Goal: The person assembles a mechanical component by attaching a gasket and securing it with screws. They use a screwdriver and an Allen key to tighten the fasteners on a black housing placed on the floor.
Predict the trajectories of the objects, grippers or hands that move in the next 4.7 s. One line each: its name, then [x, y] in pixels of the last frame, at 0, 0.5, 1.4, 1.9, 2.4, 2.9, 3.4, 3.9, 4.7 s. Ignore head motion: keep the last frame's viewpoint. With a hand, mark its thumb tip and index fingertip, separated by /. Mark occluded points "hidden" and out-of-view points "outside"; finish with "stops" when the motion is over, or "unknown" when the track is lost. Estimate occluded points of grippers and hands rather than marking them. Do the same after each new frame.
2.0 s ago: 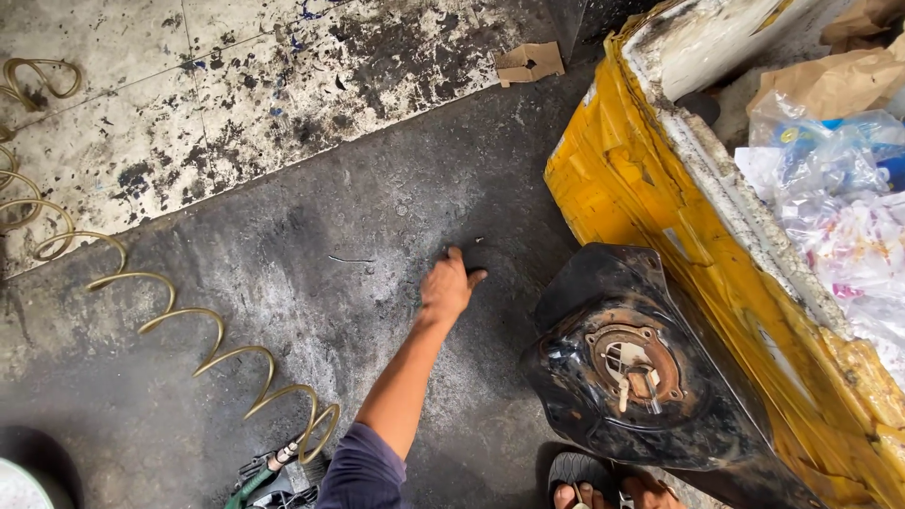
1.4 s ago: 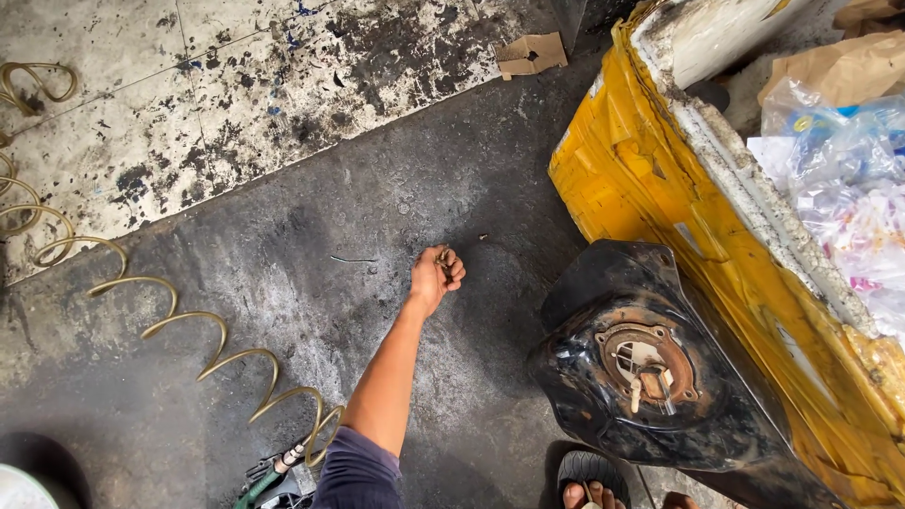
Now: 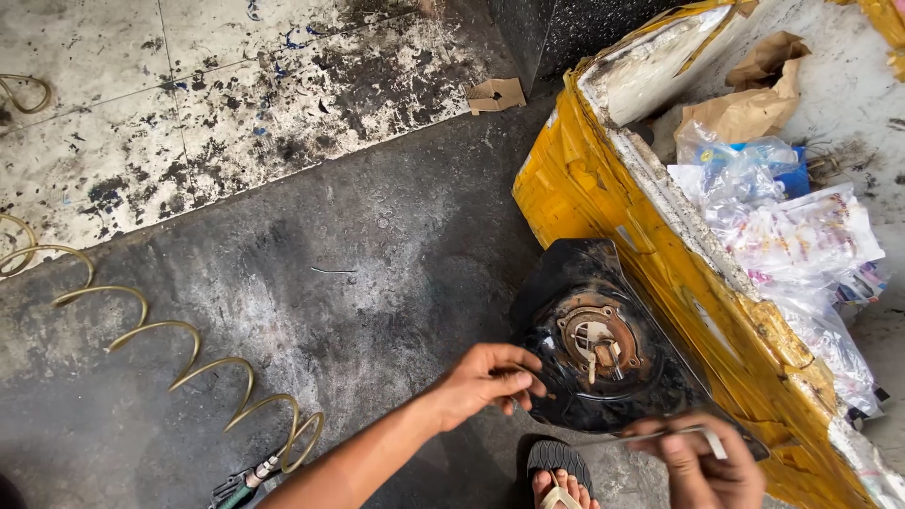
silver L-shaped Allen key: [670, 434] [672, 428] [629, 317] [594, 314] [590, 326] [580, 338] [568, 356] [565, 353] [573, 354]
handful of small metal screws: [526, 376] [579, 422] hidden hidden hidden hidden hidden hidden hidden
left hand: [530, 381]/[536, 375] [577, 427]/[588, 418] [578, 324]/[603, 279] [580, 348]/[577, 297] [581, 356]/[585, 311] [588, 356]/[579, 315] [591, 363]/[576, 310] [594, 373]/[579, 312] [597, 369]/[584, 313]
right hand: [666, 441]/[668, 427] [702, 441]/[714, 428] [626, 314]/[615, 298] [576, 368]/[555, 349] [566, 360]/[557, 338] [580, 360]/[565, 327] [607, 370]/[562, 335] [617, 371]/[569, 340] [602, 361]/[578, 333]

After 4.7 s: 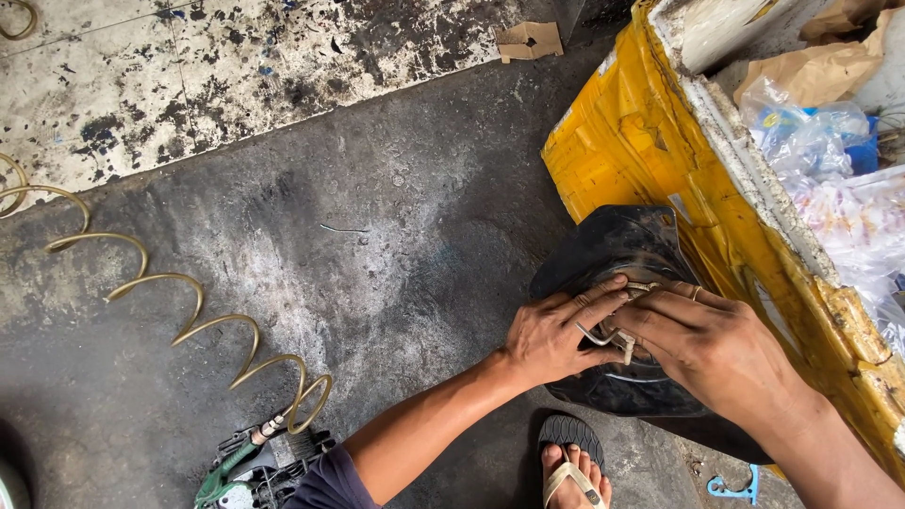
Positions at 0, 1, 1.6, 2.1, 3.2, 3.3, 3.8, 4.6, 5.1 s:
silver L-shaped Allen key: [609, 334] [621, 345] [680, 311] [667, 315] [568, 336] [567, 335] [564, 330] [562, 318] [558, 330]
left hand: [627, 350]/[620, 290] [568, 312]/[558, 280] [569, 313]/[579, 310] [587, 348]/[593, 324] [573, 311]/[592, 290] [576, 312]/[593, 290] [572, 307]/[592, 291] [589, 316]/[594, 285] [589, 323]/[595, 285]
right hand: [640, 343]/[618, 311] [659, 347]/[617, 312] [665, 322]/[678, 310] [651, 326]/[657, 320] [560, 356]/[542, 346] [558, 357]/[541, 347] [554, 350]/[540, 328] [563, 346]/[546, 320] [561, 347]/[546, 326]

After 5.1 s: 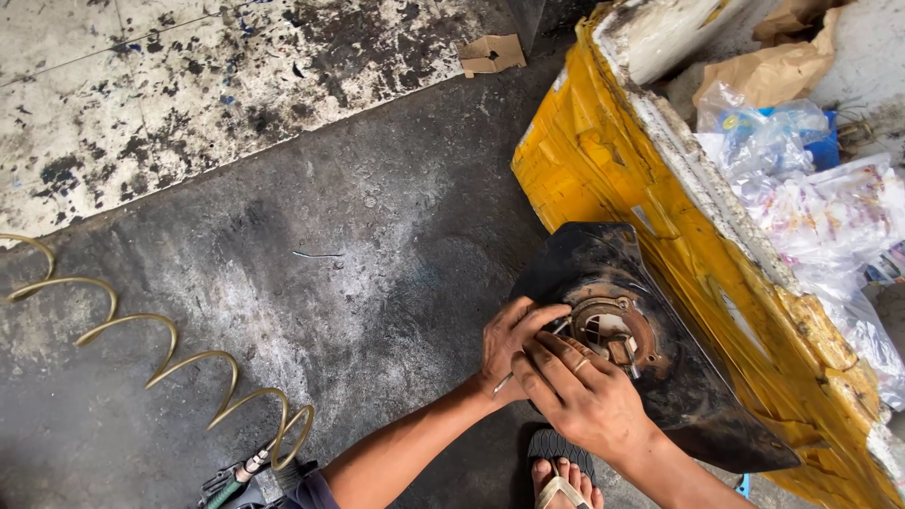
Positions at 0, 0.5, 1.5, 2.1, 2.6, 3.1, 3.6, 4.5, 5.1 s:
silver L-shaped Allen key: [532, 356] [530, 364] [531, 370] [526, 370] [697, 347] [717, 391] [693, 359] stops
left hand: [564, 347]/[566, 308] [557, 349]/[559, 317] [548, 350]/[557, 317] [553, 350]/[559, 327] [567, 349]/[558, 341] [578, 358]/[574, 347] [581, 360]/[572, 349] [581, 378]/[590, 372] [588, 378]/[588, 372]
right hand: [537, 374]/[519, 354] [534, 382]/[514, 363] [537, 388]/[513, 372] [528, 386]/[513, 369] [664, 335]/[703, 322] [673, 363]/[671, 358] [601, 406]/[695, 366] [624, 376]/[683, 356] [618, 373]/[680, 353]

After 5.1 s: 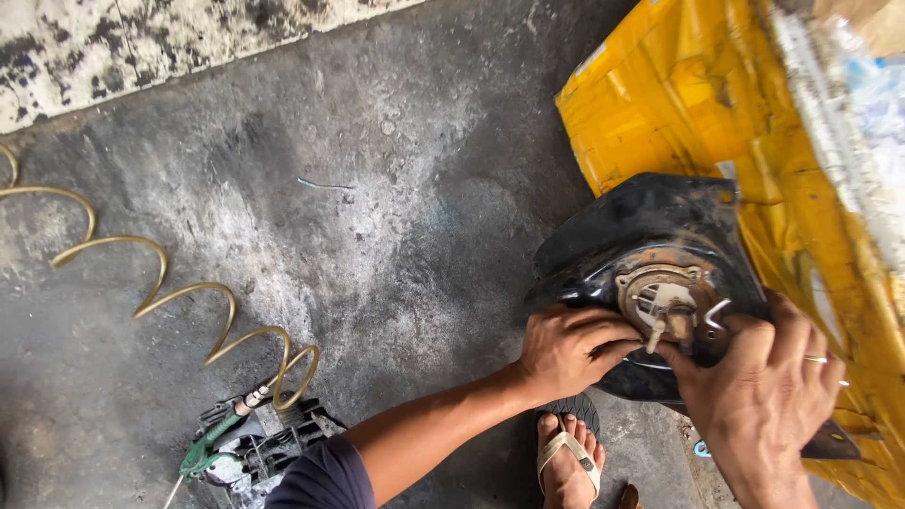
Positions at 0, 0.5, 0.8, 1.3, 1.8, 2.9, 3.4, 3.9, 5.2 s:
silver L-shaped Allen key: [749, 336] [737, 339] [681, 366] [589, 410] [590, 366] [596, 371] [605, 383] [598, 395] [612, 402]
left hand: [631, 341]/[633, 336] [630, 344]/[622, 337] [628, 337]/[621, 335] [633, 343]/[622, 333] [621, 344]/[625, 337] [617, 337]/[606, 300] [623, 351]/[619, 304] [610, 352]/[600, 305] [637, 350]/[612, 283]
right hand: [661, 337]/[741, 324] [651, 356]/[736, 341] [721, 415]/[729, 424] [564, 442]/[566, 431] [541, 413]/[551, 399] [593, 409]/[575, 374] [607, 449]/[554, 420] [565, 413]/[539, 360] [608, 449]/[594, 430]

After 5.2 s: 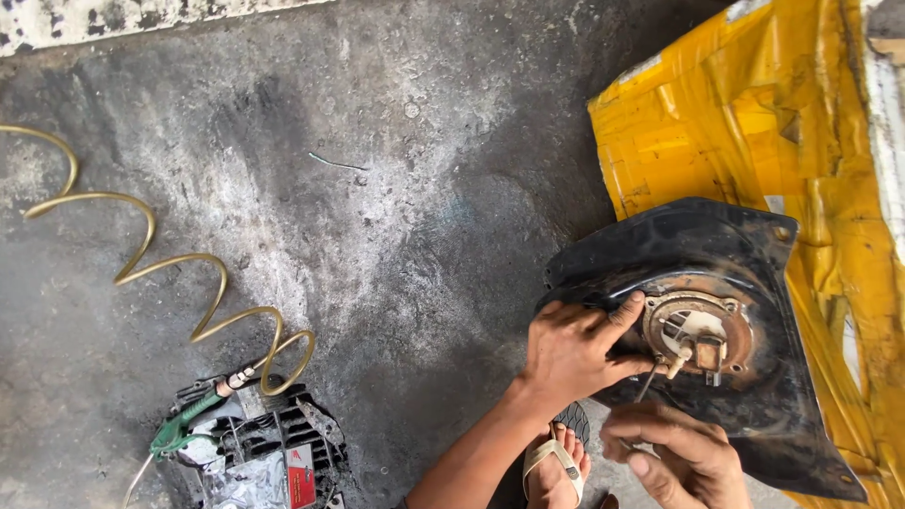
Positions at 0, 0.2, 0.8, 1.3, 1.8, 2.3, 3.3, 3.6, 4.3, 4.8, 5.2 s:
black fuel tank with rusty pump flange: [699, 334] [699, 334] [678, 328] [676, 337] [638, 313] [505, 277] [603, 329] [628, 340] [667, 359] [676, 363] [677, 367]
silver L-shaped Allen key: [631, 410] [614, 452] [825, 394] [757, 383] [816, 358] [650, 378] [573, 412] [584, 422] [592, 432] [603, 448] [605, 450]
left hand: [657, 361]/[639, 291] [641, 363]/[621, 300] [629, 315]/[684, 252] [711, 236]/[721, 238] [596, 269]/[576, 217] [444, 267]/[404, 240] [548, 324]/[514, 339] [573, 339]/[544, 357] [613, 381]/[599, 394] [626, 406]/[627, 418] [630, 401]/[632, 412]
right hand: [623, 457]/[610, 437] [604, 441]/[596, 418] [745, 398]/[816, 373] [726, 367]/[772, 335] [777, 317]/[791, 275] [640, 363]/[633, 350] [595, 450]/[590, 421] [597, 464]/[599, 424] [607, 452]/[579, 452] [605, 480]/[612, 497] [609, 472]/[616, 489]

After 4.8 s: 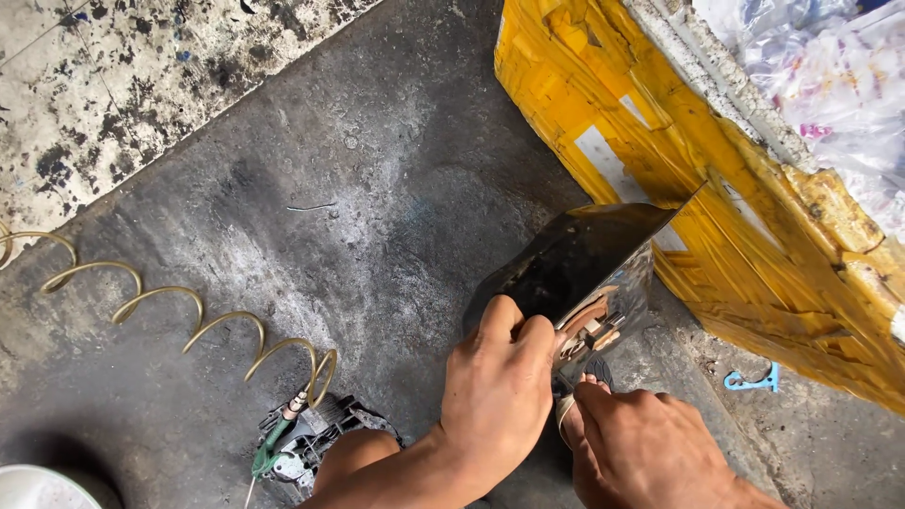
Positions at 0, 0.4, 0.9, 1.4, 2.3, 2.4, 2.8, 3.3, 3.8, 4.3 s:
black fuel tank with rusty pump flange: [577, 291] [576, 295] [572, 298] [573, 294] [546, 354] [550, 366] [535, 351] [557, 406] [585, 445] [585, 445]
silver L-shaped Allen key: [571, 390] [580, 392] [563, 380] [562, 373] [610, 278] [600, 278] [582, 271] [606, 318] [574, 389] [584, 397]
left hand: [543, 343]/[535, 353] [545, 338]/[538, 346] [531, 326]/[510, 344] [534, 330]/[513, 347] [528, 344]/[492, 329] [512, 338]/[474, 331] [433, 412]/[430, 407] [494, 423]/[502, 399] [532, 409]/[535, 388] [535, 398]/[540, 388]
right hand: [574, 419]/[592, 434] [587, 412]/[600, 427] [578, 399]/[578, 392] [573, 393]/[581, 391] [618, 302]/[619, 279] [608, 288]/[602, 269] [597, 286]/[585, 269] [595, 337]/[593, 322] [598, 397]/[586, 386] [602, 403]/[590, 394]

